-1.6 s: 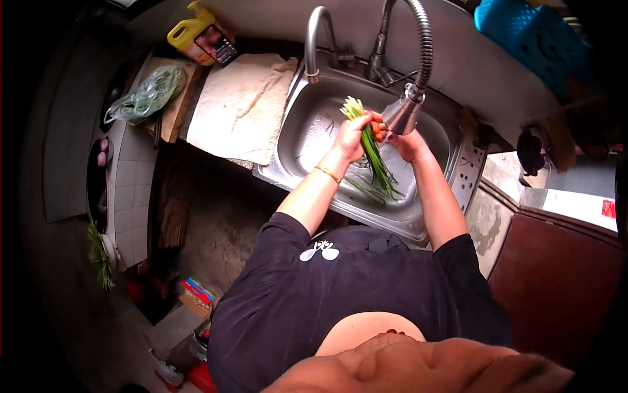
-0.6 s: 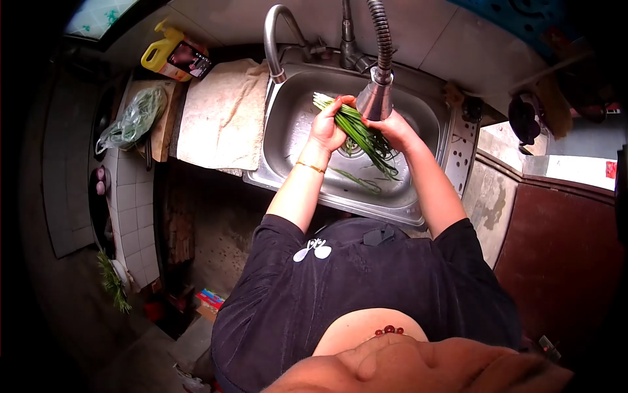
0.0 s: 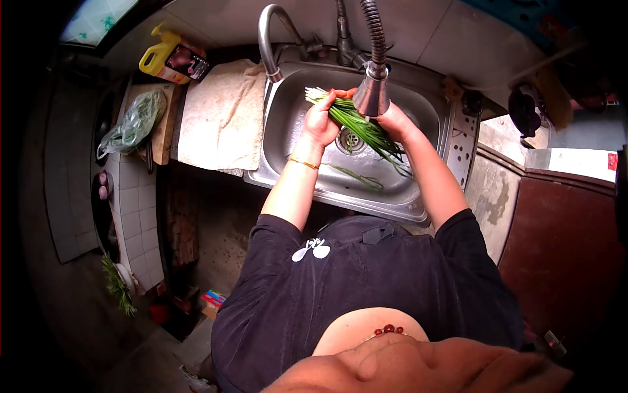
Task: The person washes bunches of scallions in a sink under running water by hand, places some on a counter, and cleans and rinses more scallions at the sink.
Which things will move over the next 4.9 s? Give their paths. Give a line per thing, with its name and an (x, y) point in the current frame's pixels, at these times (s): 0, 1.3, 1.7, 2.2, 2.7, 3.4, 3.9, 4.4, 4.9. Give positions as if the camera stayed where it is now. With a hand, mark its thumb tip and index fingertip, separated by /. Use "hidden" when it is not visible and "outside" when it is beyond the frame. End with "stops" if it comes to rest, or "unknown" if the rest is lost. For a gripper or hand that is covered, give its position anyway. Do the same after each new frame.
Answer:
bunch of green scallions: (354, 123) (329, 103) (317, 106) (252, 119) (281, 135) (360, 139) (342, 137) (364, 147) (340, 129)
single thin scallion: (355, 176) (355, 176) (355, 176) (350, 168) (343, 158) (388, 144) (393, 138) (384, 151) (372, 130)
left hand: (330, 89)/(346, 92) (307, 84)/(316, 85) (280, 86)/(293, 88) (235, 102)/(248, 102) (280, 113)/(287, 117) (371, 119)/(369, 124) (328, 100)/(334, 105) (367, 123)/(374, 120) (325, 101)/(340, 101)
right hand: (358, 113)/(353, 102) (351, 119)/(352, 117) (359, 133)/(358, 132) (343, 167)/(341, 165) (339, 147)/(343, 149) (381, 130)/(385, 135) (392, 136)/(393, 140) (371, 125)/(372, 131) (382, 138)/(381, 140)

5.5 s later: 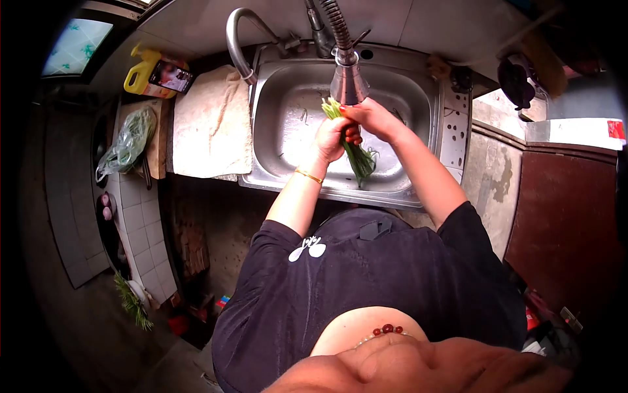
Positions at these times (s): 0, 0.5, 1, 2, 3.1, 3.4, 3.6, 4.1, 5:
bunch of green scallions: (348, 140) (352, 147) (345, 130) (345, 124) (346, 133) (348, 140) (345, 139) (345, 137) (328, 112)
left hand: (351, 117)/(350, 124) (350, 109)/(360, 115) (345, 104)/(344, 104) (325, 101)/(332, 99) (345, 114)/(353, 114) (352, 117)/(354, 118) (352, 118)/(353, 119) (352, 114)/(355, 117) (311, 87)/(322, 93)
right hand: (342, 110)/(344, 123) (336, 113)/(341, 115) (343, 114)/(342, 92) (351, 116)/(346, 118) (350, 104)/(348, 108) (355, 103)/(352, 108) (353, 97)/(350, 105) (333, 105)/(333, 106) (339, 118)/(333, 108)

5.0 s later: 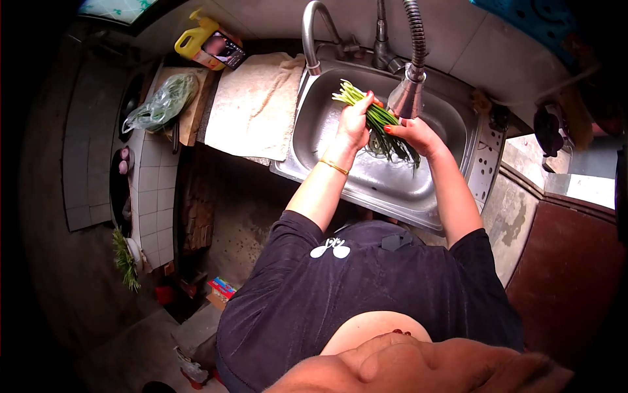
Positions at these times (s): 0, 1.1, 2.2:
bunch of green scallions: (378, 120) (357, 120) (392, 149)
left hand: (368, 93)/(376, 101) (322, 93)/(330, 99) (403, 128)/(406, 132)
right hand: (387, 128)/(382, 118) (382, 137)/(379, 137) (384, 166)/(381, 162)

